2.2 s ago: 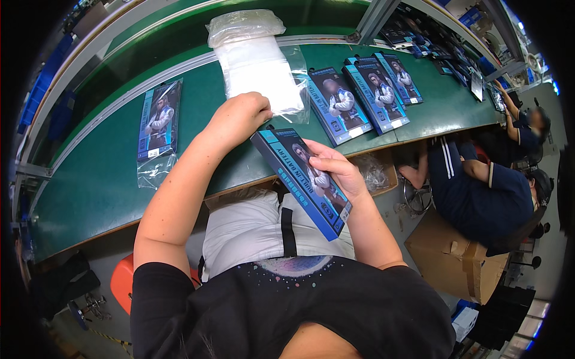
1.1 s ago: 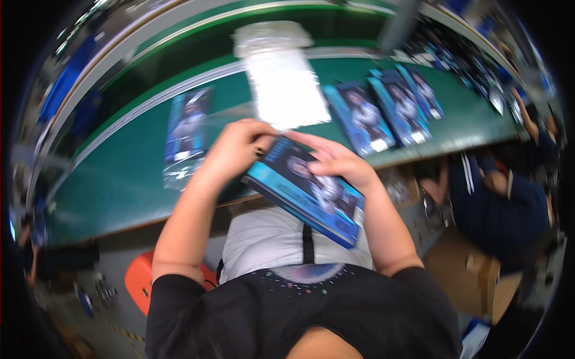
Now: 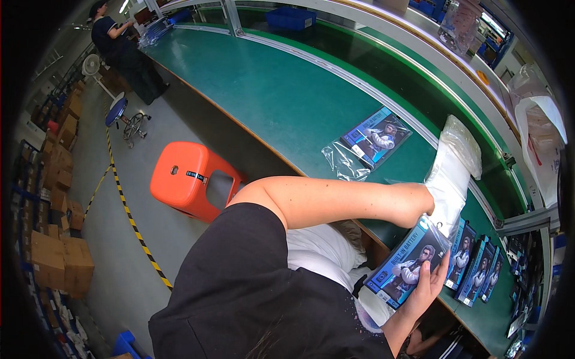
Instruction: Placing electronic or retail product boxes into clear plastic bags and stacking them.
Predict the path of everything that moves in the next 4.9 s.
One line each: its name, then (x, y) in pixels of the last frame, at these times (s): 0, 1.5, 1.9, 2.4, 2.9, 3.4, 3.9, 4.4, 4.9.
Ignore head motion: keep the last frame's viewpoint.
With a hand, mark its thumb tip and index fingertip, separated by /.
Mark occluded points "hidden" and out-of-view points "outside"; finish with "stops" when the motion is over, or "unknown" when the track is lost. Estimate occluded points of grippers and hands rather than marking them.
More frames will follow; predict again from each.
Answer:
blue battery retail box: (409, 265) (453, 308) (441, 265) (419, 130) (404, 144) stops
blue battery retail box: (461, 254) (461, 254) (461, 254) (461, 254) (450, 251) (442, 278) (430, 271) (416, 255) (410, 258)
clear plastic bag: (429, 220) (452, 304) (427, 258) (404, 123) (381, 143) stops
left hand: (414, 214)/(426, 214) (426, 275)/(421, 291) (391, 249)/(405, 248) (390, 144)/(400, 121) (409, 203)/(424, 203) (425, 208)/(431, 206) (419, 209)/(425, 210) (427, 206)/(429, 204) (417, 207)/(425, 208)
right hand: (427, 263)/(447, 249) (460, 318)/(466, 313) (420, 273)/(436, 262) (450, 252)/(468, 252) (434, 245)/(464, 254) (458, 269)/(440, 252) (445, 262)/(432, 253) (435, 250)/(432, 225) (428, 253)/(441, 240)

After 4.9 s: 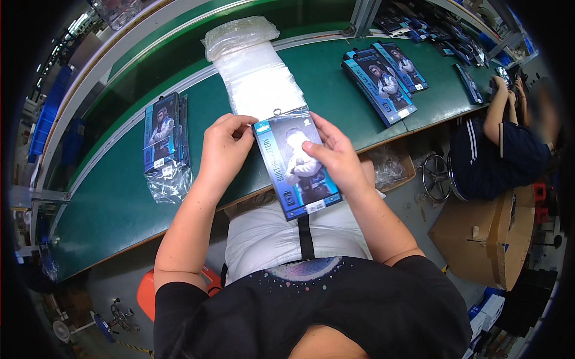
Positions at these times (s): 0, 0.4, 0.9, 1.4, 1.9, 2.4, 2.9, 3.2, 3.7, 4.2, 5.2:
blue battery retail box: (297, 164) (296, 169) (258, 165) (364, 165) (291, 140) (151, 123) (158, 131) stops
blue battery retail box: (381, 85) (381, 85) (381, 85) (381, 85) (381, 85) (374, 79) (349, 97) (355, 114) (306, 172) (308, 173) (294, 162)
clear plastic bag: (267, 99) (276, 104) (236, 126) (355, 157) (285, 146) (151, 129) (161, 147) stops
clear plastic bag: hidden hidden hidden hidden hidden hidden hidden (263, 87) (263, 84) (275, 99) (274, 103)
left hand: (249, 130)/(256, 121) (254, 151)/(263, 141) (222, 125)/(241, 119) (282, 192)/(316, 195) (255, 179)/(264, 165) (159, 146)/(147, 131) (229, 139)/(232, 127) (251, 131)/(260, 120) (260, 122)/(263, 115) (252, 121)/(254, 118) (252, 145)/(259, 132)
right hand: (303, 143)/(306, 114) (303, 147)/(307, 139) (290, 207)/(287, 140) (373, 158)/(380, 147) (308, 164)/(309, 140) (353, 82)/(387, 54) (331, 115)/(359, 77) (364, 99)/(345, 81) (317, 138)/(292, 133) (309, 139)/(295, 126) (298, 137)/(301, 126)

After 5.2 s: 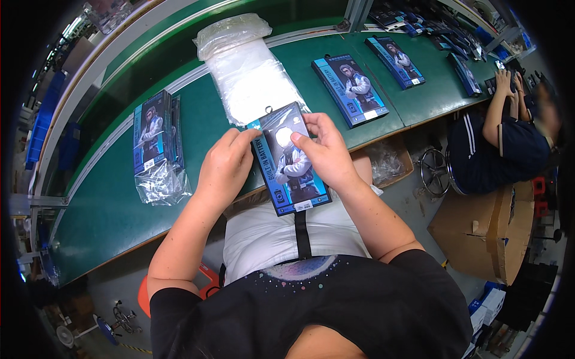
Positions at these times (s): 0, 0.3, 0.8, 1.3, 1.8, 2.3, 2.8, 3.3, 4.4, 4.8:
blue battery retail box: (289, 160) (272, 169) (256, 100) (300, 139) (146, 135) stops
blue battery retail box: (350, 90) (350, 90) (350, 90) (350, 90) (350, 90) (336, 96) (352, 143) (299, 186) (294, 178) (295, 172)
clear plastic bag: (268, 101) (254, 120) (244, 85) (295, 143) (149, 146) (148, 152) stops
clear plastic bag: hidden hidden hidden hidden (274, 116) (275, 107) (267, 104) (269, 104) (248, 108) (254, 115)
left hand: (247, 144)/(253, 130) (236, 130)/(243, 125) (253, 142)/(271, 130) (231, 157)/(263, 155) (160, 148)/(140, 137) (273, 143)/(262, 134) (261, 137)/(260, 134) (260, 134)/(258, 130) (243, 155)/(252, 131) (259, 169)/(269, 144)
right hand: (293, 134)/(296, 123) (280, 153)/(288, 149) (278, 166)/(298, 82) (252, 212)/(231, 200) (327, 98)/(325, 82) (324, 106)/(352, 75) (359, 121)/(321, 132) (303, 157)/(283, 141) (302, 158)/(304, 123) (309, 154)/(315, 124)

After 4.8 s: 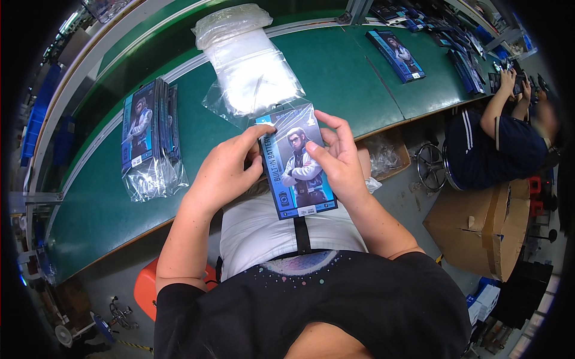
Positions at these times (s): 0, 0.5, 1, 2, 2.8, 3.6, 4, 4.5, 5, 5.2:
blue battery retail box: (296, 162) (280, 173) (259, 159) (261, 167) (289, 199) (294, 214) (290, 211) (293, 206) (338, 166) (356, 157)
clear plastic bag: (254, 103) (242, 116) (233, 125) (244, 137) (299, 138) (389, 99) (394, 137) (379, 146) hidden hidden
left hand: (257, 160)/(268, 133) (252, 136)/(267, 128) (223, 128)/(241, 119) (237, 134)/(252, 129) (264, 152)/(283, 152) (279, 170)/(291, 173) (270, 168)/(286, 171) (268, 168)/(283, 166) (290, 132)/(296, 110) (247, 122)/(261, 106)
right hand: (310, 144)/(316, 114) (292, 165)/(294, 137) (288, 217)/(286, 118) (297, 222)/(296, 140) (337, 132)/(322, 134) (418, 120)/(414, 115) (400, 142)/(397, 140) (400, 150)/(398, 147) (361, 133)/(346, 121) (373, 128)/(355, 119)

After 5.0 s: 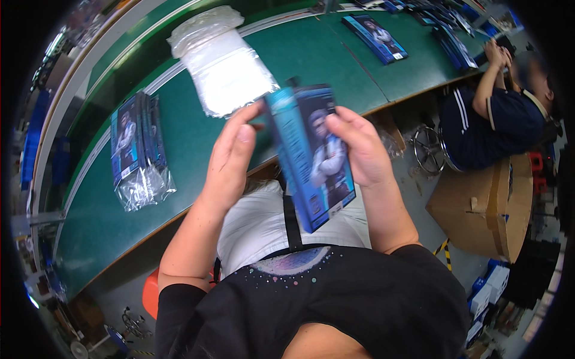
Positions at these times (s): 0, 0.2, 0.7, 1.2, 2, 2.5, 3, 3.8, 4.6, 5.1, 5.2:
blue battery retail box: (311, 157) (332, 146) (288, 166) (287, 165) (281, 172) (274, 164) (274, 161) (253, 179) (221, 166) (221, 141) (217, 136)
clear plastic bag: hidden (233, 74) (237, 81) (230, 78) (227, 94) (218, 95) (230, 97) (222, 109) (194, 112) (209, 118) (210, 117)
left hand: (259, 128)/(266, 105) (226, 123)/(237, 106) (233, 113)/(231, 109) (240, 112)/(236, 111) (230, 129)/(233, 126) (224, 140)/(232, 128) (232, 145)/(233, 135) (218, 130)/(231, 122) (189, 131)/(206, 122) (219, 137)/(227, 124) (223, 141)/(229, 125)
right hand: (336, 120)/(320, 110) (350, 114)/(330, 107) (300, 134)/(277, 122) (297, 134)/(274, 123) (280, 143)/(265, 129) (279, 137)/(277, 113) (280, 138)/(282, 129) (256, 157)/(257, 137) (259, 185)/(261, 127) (251, 195)/(265, 100) (252, 191)/(263, 95)

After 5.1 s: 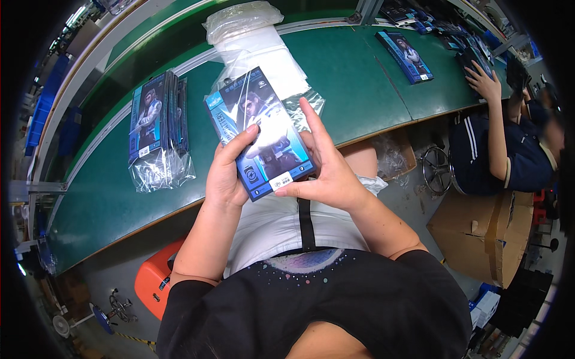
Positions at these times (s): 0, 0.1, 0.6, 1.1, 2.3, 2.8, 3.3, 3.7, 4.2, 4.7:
blue battery retail box: (261, 133) (259, 127) (376, 141) (328, 135) (127, 103) (150, 101) stops
blue battery retail box: (405, 57) (405, 57) (405, 57) (405, 57) (396, 52) (371, 72) (367, 73) (369, 89) (382, 165) (343, 204)
clear plastic bag: (247, 108) (249, 107) (376, 135) (325, 138) (126, 108) (150, 123) stops
clear plastic bag: (303, 108) (303, 108) (303, 108) (303, 108) (303, 108) (303, 108) (287, 111) (304, 121) (309, 122) (313, 123)
left hand: (253, 129)/(259, 118) (257, 133)/(262, 118) (283, 212)/(321, 172) (276, 158)/(287, 157) (129, 130)/(115, 114) (215, 116)/(208, 101) (270, 121)/(263, 121) (304, 152)/(308, 140) (303, 152)/(305, 147) (308, 159)/(307, 152)
right hand: (279, 191)/(304, 100) (281, 187)/(303, 94) (416, 141)/(422, 108) (289, 196)/(274, 187) (387, 61)/(404, 52) (357, 82)/(389, 64) (352, 84)/(383, 64) (361, 104)/(385, 78) (391, 155)/(350, 152) (356, 186)/(329, 158)

